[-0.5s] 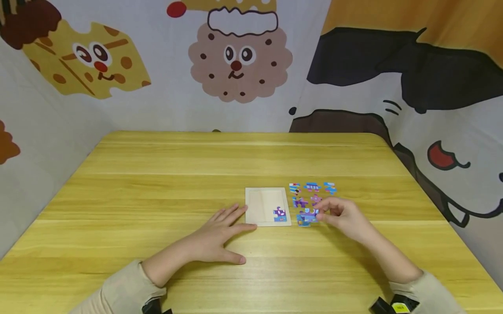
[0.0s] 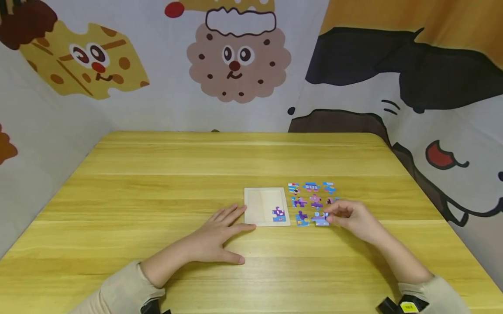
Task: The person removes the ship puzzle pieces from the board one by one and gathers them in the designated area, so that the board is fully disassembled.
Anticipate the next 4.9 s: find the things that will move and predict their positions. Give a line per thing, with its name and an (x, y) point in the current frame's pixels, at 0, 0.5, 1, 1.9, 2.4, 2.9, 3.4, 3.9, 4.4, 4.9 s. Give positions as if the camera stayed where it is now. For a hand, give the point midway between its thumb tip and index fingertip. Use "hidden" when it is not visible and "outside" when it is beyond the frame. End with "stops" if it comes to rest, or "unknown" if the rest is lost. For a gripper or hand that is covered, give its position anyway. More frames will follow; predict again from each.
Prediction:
right hand: (327, 218) (326, 218) (326, 218) (305, 214) (292, 215) (282, 213) stops

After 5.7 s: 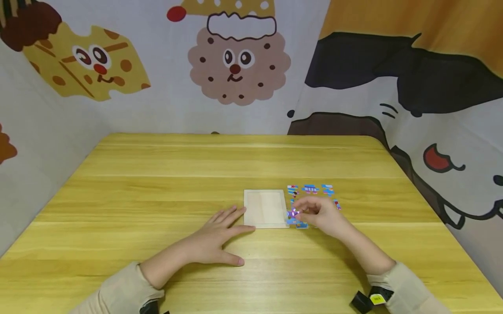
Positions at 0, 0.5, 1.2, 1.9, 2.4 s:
corner puzzle piece with life ring: (293, 217) (308, 217) (332, 218) (340, 219) (338, 219)
right hand: (296, 214) (311, 214) (335, 215) (343, 215) (341, 218)

